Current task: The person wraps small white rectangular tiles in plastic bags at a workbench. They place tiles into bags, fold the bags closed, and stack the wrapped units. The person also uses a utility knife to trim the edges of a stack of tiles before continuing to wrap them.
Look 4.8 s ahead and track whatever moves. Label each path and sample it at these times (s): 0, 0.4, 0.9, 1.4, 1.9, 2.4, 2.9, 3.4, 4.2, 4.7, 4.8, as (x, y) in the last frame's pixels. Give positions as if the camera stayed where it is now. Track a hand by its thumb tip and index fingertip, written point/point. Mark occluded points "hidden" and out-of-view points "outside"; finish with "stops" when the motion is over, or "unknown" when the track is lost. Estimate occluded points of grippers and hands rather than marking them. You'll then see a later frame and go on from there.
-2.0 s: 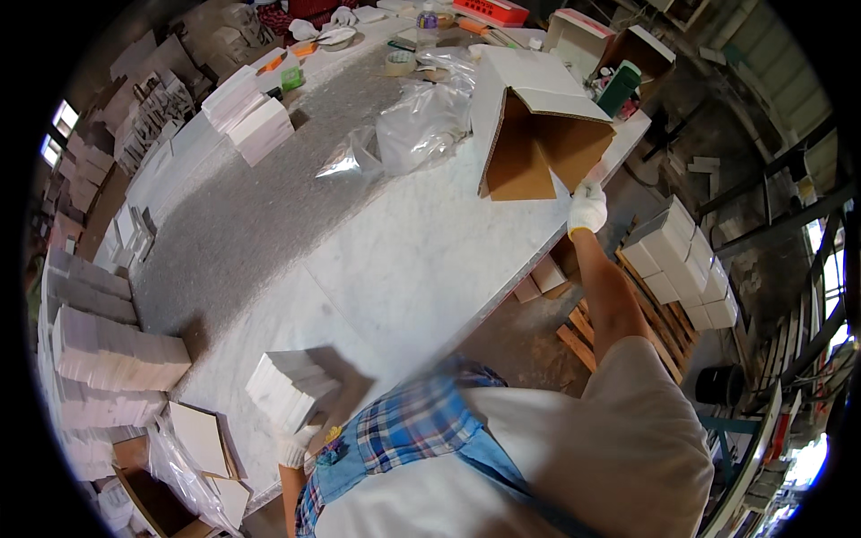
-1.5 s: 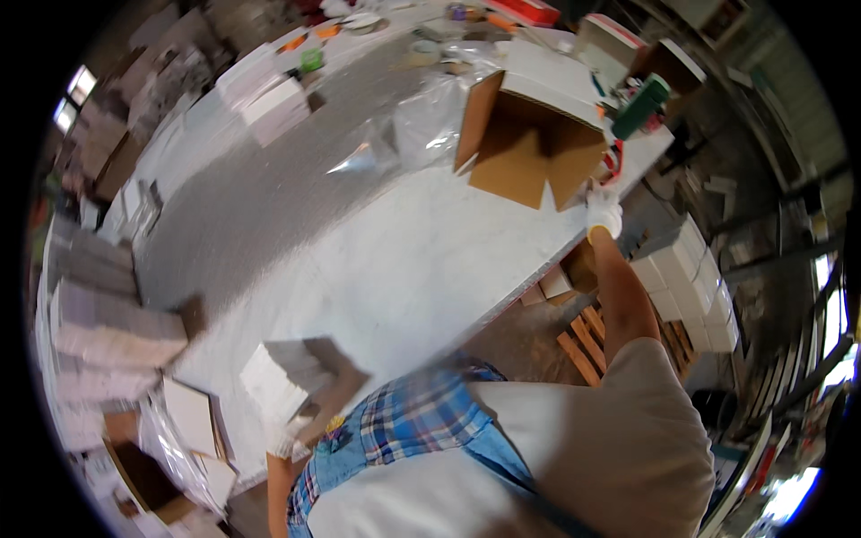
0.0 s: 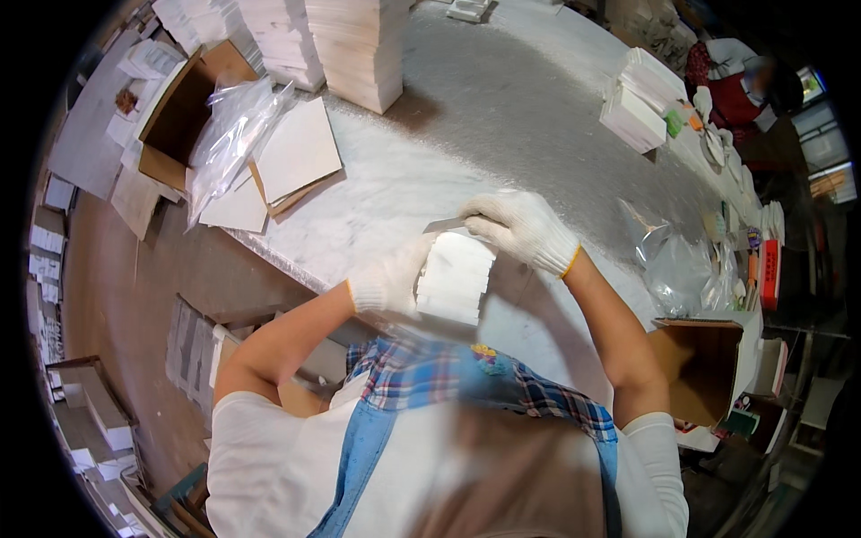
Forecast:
utility knife blade: (445, 225) (432, 228) (436, 235) (439, 231) (448, 231) (454, 233) (468, 230) (449, 232) (453, 234) (464, 239) (465, 239)
left hand: (455, 311)/(474, 254) (452, 303)/(463, 257) (437, 310)/(452, 257) (438, 301)/(450, 254) (431, 305)/(446, 245) (437, 295)/(444, 246) (436, 299)/(446, 253) (440, 301)/(448, 247) (436, 301)/(442, 251) stops
right hand: (471, 222)/(466, 214) (456, 229)/(458, 221) (461, 236)/(461, 229) (460, 237)/(457, 224) (467, 236)/(462, 223) (475, 239)/(473, 228) (487, 235)/(482, 225) (465, 233)/(463, 225) (468, 235)/(475, 230) (479, 239)/(489, 235) (481, 240)/(490, 236)

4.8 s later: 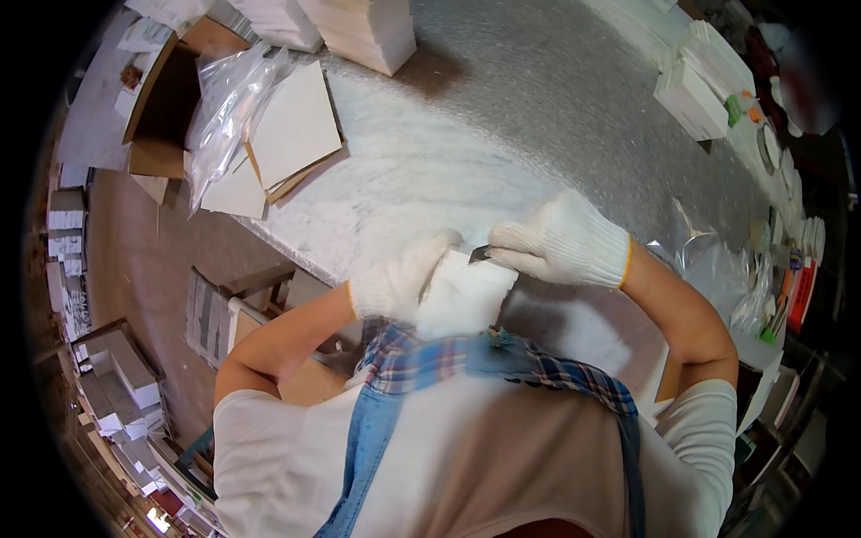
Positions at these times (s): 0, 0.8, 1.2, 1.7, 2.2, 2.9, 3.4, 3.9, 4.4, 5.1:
plastic-wrapped stack of white tiles: (468, 292) (459, 292) (462, 290) (462, 291) (463, 288) (461, 285) (463, 274) (474, 256) (475, 246) (476, 270)
utility knife blade: (480, 253) (509, 266) (576, 316) (466, 245) (475, 253) (602, 266) (583, 358) (632, 432) (651, 427) (651, 427)
left hand: (448, 298)/(462, 247) (443, 296)/(457, 239) (447, 302)/(464, 241) (452, 300)/(463, 253) (447, 302)/(457, 246) (448, 302)/(458, 249) (446, 315)/(481, 261) (441, 297)/(478, 243) (437, 282)/(463, 230) (445, 299)/(472, 241)
right hand: (499, 257)/(511, 250) (525, 268)/(540, 260) (575, 297)/(573, 294) (489, 247)/(485, 236) (494, 257)/(502, 248) (611, 273)/(611, 269) (583, 367)/(580, 372) (638, 431)/(632, 432) (552, 378)/(581, 352) (462, 317)/(527, 241)

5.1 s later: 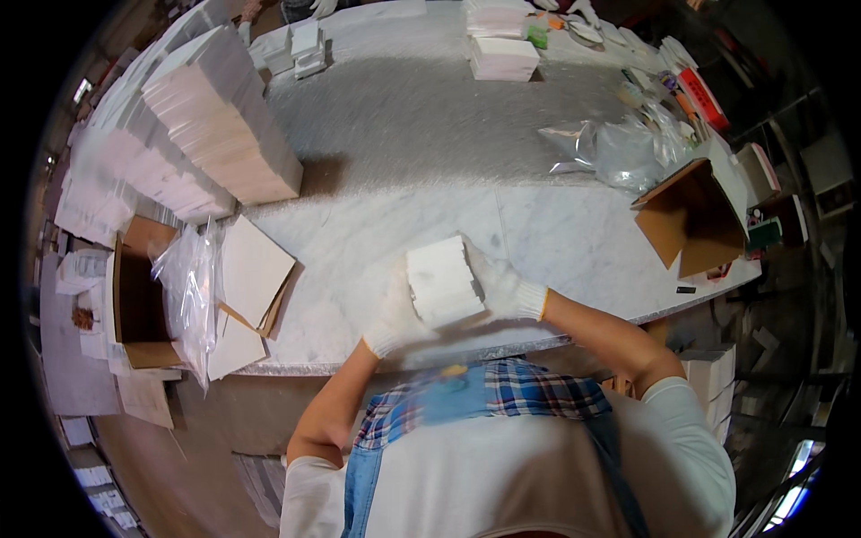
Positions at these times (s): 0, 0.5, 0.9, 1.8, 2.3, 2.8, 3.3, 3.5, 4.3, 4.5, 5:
plastic-wrapped stack of white tiles: (445, 281) (476, 296) (537, 293) (615, 257) (634, 259) hidden hidden hidden hidden (662, 230) (662, 230)
white cardboard box: (696, 215) (696, 215) (696, 215) (700, 222) (656, 212) (660, 211) (658, 208) (653, 208) (651, 202) (653, 204) (664, 228)
left hand: (442, 321)/(429, 268) (446, 297)/(457, 273) (515, 295)/(511, 276) (597, 253)/(590, 246) (629, 238)/(626, 236) (650, 225)/(651, 230) (637, 222)/(631, 231) (640, 227)/(632, 235) (624, 221)/(613, 236) (556, 238)/(551, 253) (303, 257)/(298, 261)
right hand: (461, 319)/(460, 230) (462, 285)/(466, 245) (620, 290)/(618, 291) (685, 305)/(683, 302) (716, 192)/(711, 182) (716, 192)/(708, 183) (712, 193)/(708, 184) (712, 195)/(709, 185) (715, 194)/(711, 182) (725, 194)/(730, 178) (656, 218)/(658, 188)

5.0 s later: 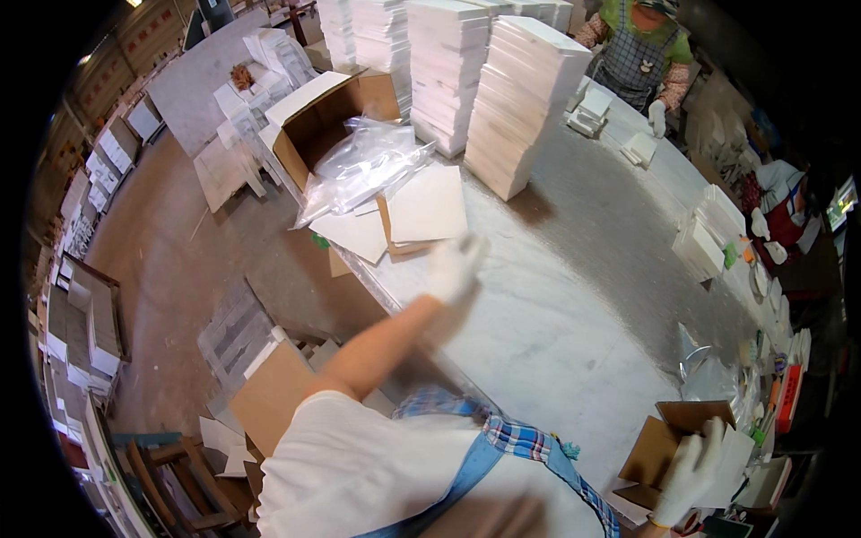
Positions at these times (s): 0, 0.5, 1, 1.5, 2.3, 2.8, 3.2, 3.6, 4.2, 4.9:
clear plastic wrapping sheet: hidden (364, 157) (425, 157) (445, 166) (471, 198) (507, 233) (530, 253) (523, 292) (543, 355) (581, 410)
left hand: (478, 240)/(466, 238) (367, 149)/(354, 151) (453, 182)/(434, 188) (452, 198)/(440, 200) (329, 123)/(339, 128) (417, 133)/(403, 113) (527, 244)/(524, 219) (526, 232)/(520, 243) (589, 292)/(578, 291) (615, 382)/(619, 380)
right hand: (697, 441)/(715, 423) (576, 411)/(590, 393) (530, 296)/(534, 284) (461, 201)/(489, 165) (561, 249)/(564, 243) (583, 328)/(588, 324) (575, 353)/(580, 348) (553, 394)/(556, 387) (509, 450)/(511, 444) (485, 482)/(484, 475)

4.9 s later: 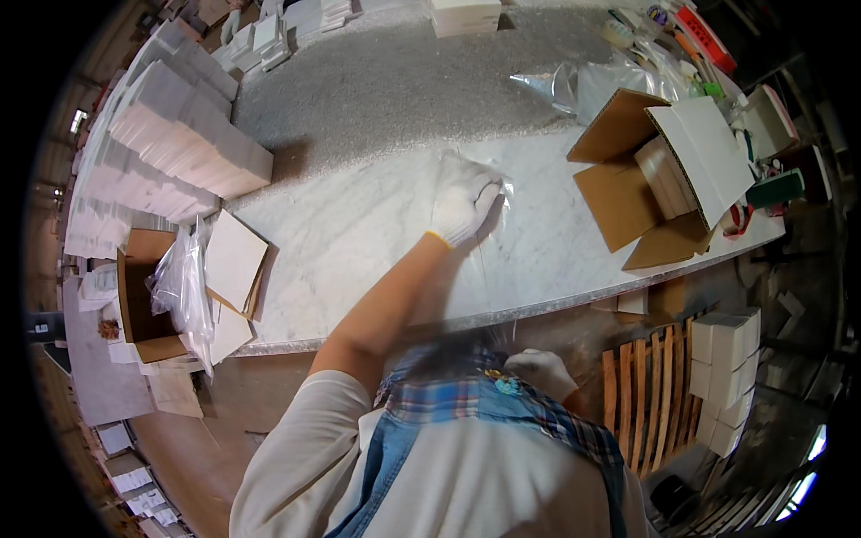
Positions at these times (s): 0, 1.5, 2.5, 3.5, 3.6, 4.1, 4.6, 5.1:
clear plastic wrapping sheet: (474, 262) (469, 200) (446, 195) (446, 195) (446, 195) (446, 195) (446, 195) (443, 211)
white rectangular tile: hidden outside outside (449, 26) (444, 60) (466, 193) stops
left hand: (500, 192)/(502, 186) (497, 210)/(473, 168) (493, 180)/(453, 141) (493, 180)/(452, 139) (488, 180)/(453, 139) (453, 161)/(455, 135) (451, 160)/(441, 123) (450, 153)/(442, 133)
right hand: (515, 372)/(508, 367) (480, 156)/(475, 144) (474, 30)/(473, 5) (461, 57)/(472, 25) (455, 95)/(471, 55) (484, 215)/(480, 174) (480, 213)/(474, 173) (478, 219)/(470, 164)

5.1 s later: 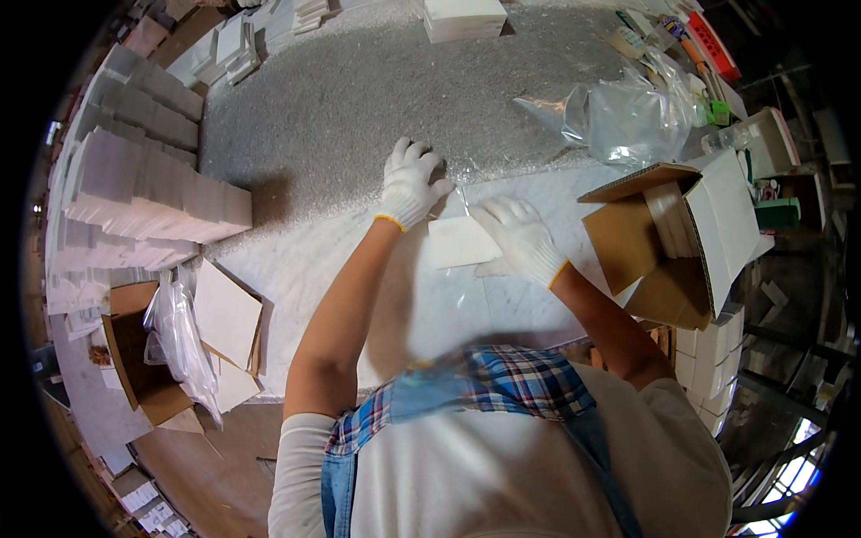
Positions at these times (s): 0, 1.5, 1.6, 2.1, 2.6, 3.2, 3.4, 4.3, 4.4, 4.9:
clear plastic wrapping sheet: (448, 269) (472, 257) (480, 261) (478, 272) (492, 278) stops
white rectangular tile: (464, 8) (464, 8) (463, 8) (460, 6) (456, 5) (461, 21) (438, 64) (468, 235) (469, 237) (480, 232)
left hand: (448, 186)/(437, 162) (454, 280)/(458, 263) (475, 282)/(475, 257) (519, 298)/(520, 250) (522, 294)/(523, 250) (527, 302)/(531, 258) (522, 295)/(524, 252) (496, 321)/(486, 286) (484, 314)/(472, 286) (450, 261)/(422, 231)
right hand: (481, 266)/(473, 207) (510, 261)/(505, 256) (512, 265)/(507, 259) (537, 250)/(531, 239) (467, 37)/(464, 3) (469, 34)/(476, 4) (458, 93)/(459, 50) (482, 257)/(476, 199) (482, 257)/(477, 199) (534, 328)/(551, 305)

